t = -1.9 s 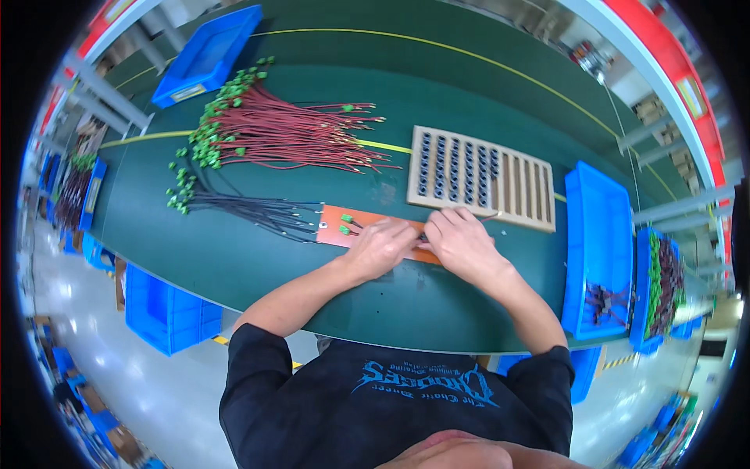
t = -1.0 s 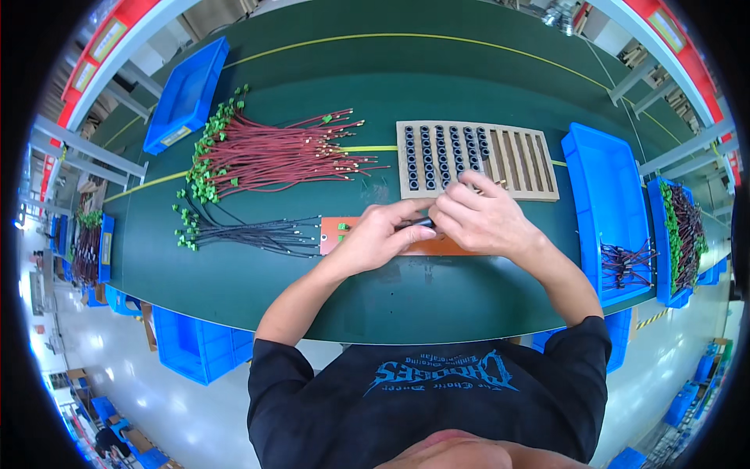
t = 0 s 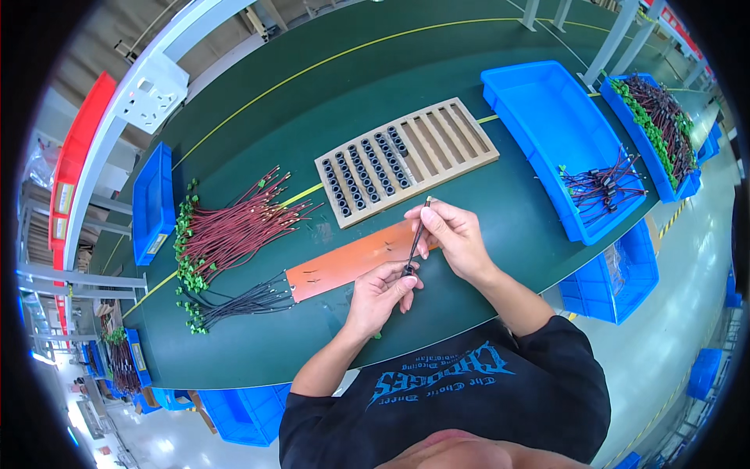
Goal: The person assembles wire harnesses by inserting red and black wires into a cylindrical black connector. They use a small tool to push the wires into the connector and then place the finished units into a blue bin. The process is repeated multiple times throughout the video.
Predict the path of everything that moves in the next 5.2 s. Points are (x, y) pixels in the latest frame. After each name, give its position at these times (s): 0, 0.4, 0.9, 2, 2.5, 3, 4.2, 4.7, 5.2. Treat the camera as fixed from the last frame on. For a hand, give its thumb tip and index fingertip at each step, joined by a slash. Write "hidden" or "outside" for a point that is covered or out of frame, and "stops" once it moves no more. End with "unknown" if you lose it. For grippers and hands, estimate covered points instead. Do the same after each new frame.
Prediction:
red and black wire harness with black cylinder: (408, 269) (467, 223) (616, 151) (591, 154) stops
red wire with green plug: hidden hidden hidden hidden hidden hidden hidden (125, 264) (228, 300)
left hand: (411, 278)/(417, 265) (411, 279)/(403, 251) (410, 284)/(408, 264) (410, 282)/(409, 275) (410, 280)/(408, 273) (411, 284)/(408, 277) (226, 230)/(226, 221) (116, 264)/(114, 256) (233, 300)/(234, 294)
right hand: (425, 213)/(406, 220) (494, 192)/(476, 206) (635, 139)/(621, 144) (609, 184)/(604, 174) (606, 186)/(601, 174) (529, 115)/(524, 109) (413, 152)/(417, 142) stops

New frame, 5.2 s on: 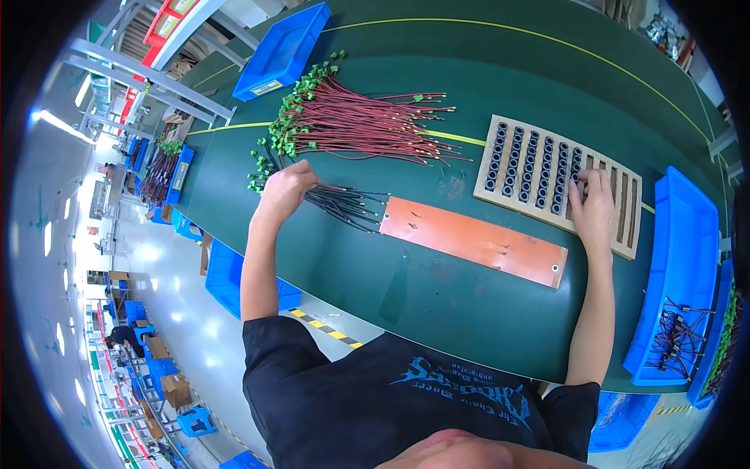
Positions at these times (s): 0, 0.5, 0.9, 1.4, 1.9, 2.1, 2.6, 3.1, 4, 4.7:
red wire with green plug: (307, 182) (274, 174) (212, 131) (464, 249) (466, 255) (468, 259) (468, 252) (463, 248) (489, 236) (496, 225)
black wire with green plug: hidden (291, 167) (228, 143) (470, 250) (483, 257) (479, 261) (469, 250) (464, 246) (489, 236) (496, 224)
black cylindrical connector: (581, 185) (582, 184) (586, 179) (581, 243) (585, 247) (576, 246) (585, 248) (567, 244) (582, 238) (470, 232)
left hand: (312, 185)/(318, 180) (292, 170)/(293, 170) (222, 124)/(224, 117) (472, 258)/(471, 254) (498, 269)/(501, 266) (514, 277)/(519, 275) (516, 260)/(516, 262) (519, 253)/(520, 255) (460, 231)/(459, 232) (417, 253)/(431, 226)
right hand: (576, 185)/(584, 177) (576, 185)/(584, 177) (581, 182)/(587, 174) (588, 248)/(581, 229) (595, 256)/(587, 232) (585, 250)/(580, 231) (585, 255)/(592, 240) (568, 250)/(575, 236) (585, 244)/(580, 227) (466, 236)/(460, 224)

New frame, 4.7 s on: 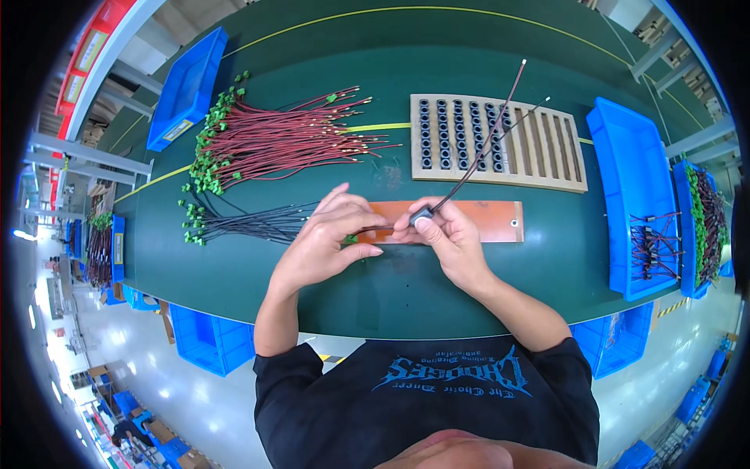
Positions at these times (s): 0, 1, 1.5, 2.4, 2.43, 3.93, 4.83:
red wire with green plug: (445, 200) (441, 206) (441, 209) (441, 210) (441, 210) (427, 185) (388, 202)
black wire with green plug: (445, 199) (444, 201) (443, 205) (442, 205) (443, 205) (404, 191) (384, 199)
black cylindrical connector: (422, 216) (428, 213) (425, 216) (424, 217) (424, 217) (410, 203) (409, 219)
left hand: (375, 253)/(380, 222) (342, 221)/(348, 211) (354, 225)/(354, 211) (350, 234)/(351, 224) (350, 234)/(351, 224) (395, 236)/(426, 215) (397, 178)/(403, 170)
right hand: (419, 220)/(409, 210) (427, 217)/(418, 207) (422, 221)/(415, 210) (422, 221)/(417, 208) (422, 221)/(417, 208) (407, 210)/(404, 201) (403, 228)/(401, 216)

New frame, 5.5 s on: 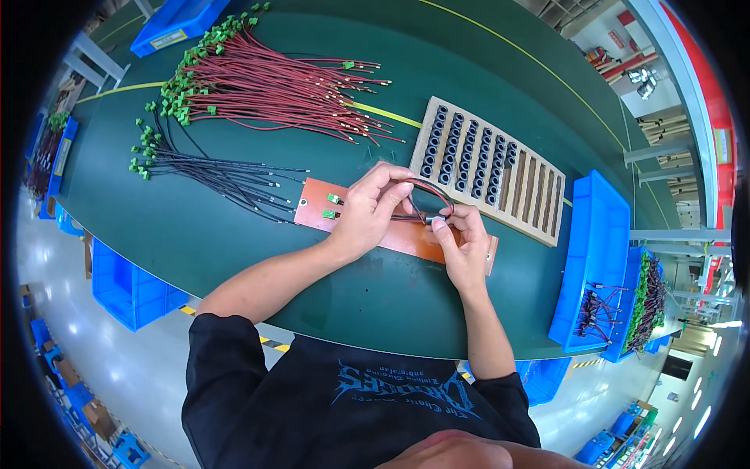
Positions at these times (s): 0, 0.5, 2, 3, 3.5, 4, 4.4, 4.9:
red wire with green plug: (436, 193) (428, 207) (430, 237) (427, 228) (426, 234) (427, 236) (421, 221) (419, 227)
black wire with green plug: (434, 190) (428, 206) (430, 238) (427, 228) (426, 235) (426, 239) (422, 217) (419, 226)
black cylindrical connector: (434, 219) (436, 218) (430, 229) (425, 224) (426, 224) (423, 223) (417, 219) (407, 227)
left hand: (404, 187)/(411, 178) (403, 204)/(400, 195) (407, 235)/(402, 230) (403, 236)/(392, 230) (405, 245)/(394, 237) (406, 232)/(406, 233) (409, 230)/(396, 221) (400, 240)/(394, 229)
right hand: (435, 222)/(443, 214) (437, 221)/(446, 218) (428, 231)/(441, 220) (437, 228)/(438, 221) (439, 228)/(440, 221) (439, 228)/(444, 200) (438, 225)/(434, 216) (479, 225)/(478, 221)

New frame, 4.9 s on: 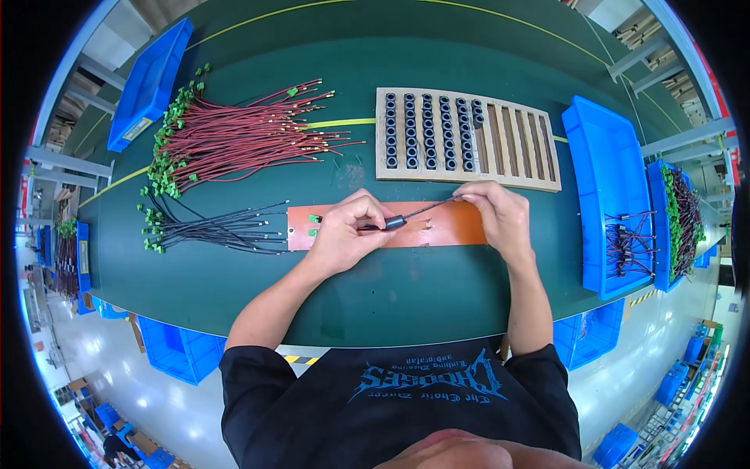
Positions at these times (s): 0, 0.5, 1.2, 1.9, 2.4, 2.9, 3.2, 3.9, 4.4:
red wire with green plug: (404, 218) (428, 209) (428, 205) (428, 213) (428, 214) (408, 223) stops
black wire with green plug: (404, 217) (429, 207) (430, 207) (428, 212) (428, 213) (408, 223) stops
black cylindrical connector: (394, 222) (406, 209) (415, 209) hidden hidden (395, 225) stops
left hand: (392, 235)/(381, 228) (417, 219)/(419, 214) (415, 214)/(415, 213) (416, 218)/(416, 220) (416, 219)/(419, 217) (393, 210)/(397, 207) (385, 234)/(391, 229) (397, 237)/(398, 222) (394, 234)/(390, 222)
right hand: (464, 196)/(461, 193) (449, 208)/(444, 197) (442, 204)/(431, 208) (443, 205)/(430, 205) (444, 203)/(431, 203) (441, 214)/(437, 216) (442, 217)/(438, 217) (444, 221)/(452, 224) (445, 223)/(454, 226)

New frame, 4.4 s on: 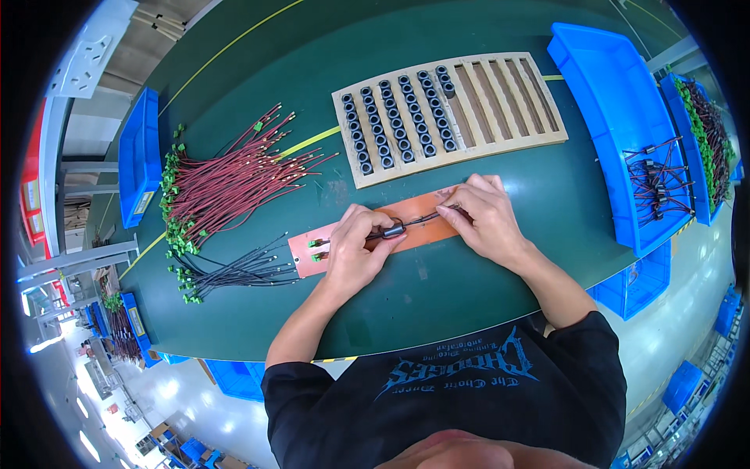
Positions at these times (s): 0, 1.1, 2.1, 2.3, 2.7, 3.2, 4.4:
red wire with green plug: (404, 225) (415, 222) (406, 227) (402, 226) (405, 222) (425, 217) (465, 247)
black wire with green plug: (402, 224) (415, 220) (406, 226) (402, 225) (405, 221) (427, 217) (467, 247)
black cylindrical connector: (393, 231) (403, 226) (408, 225) (407, 225) (405, 222) (412, 225) (457, 257)
left hand: (397, 235)/(387, 225) (409, 234)/(402, 221) (453, 213)/(445, 218) (452, 207)/(448, 213) (448, 205)/(446, 207) (409, 248)/(425, 227) (446, 240)/(473, 253)
right hand: (444, 211)/(454, 211) (457, 209)/(462, 206) (463, 203)/(469, 203) (463, 197)/(469, 200) (464, 190)/(470, 193) (486, 140)/(477, 150) (500, 177)/(484, 194)

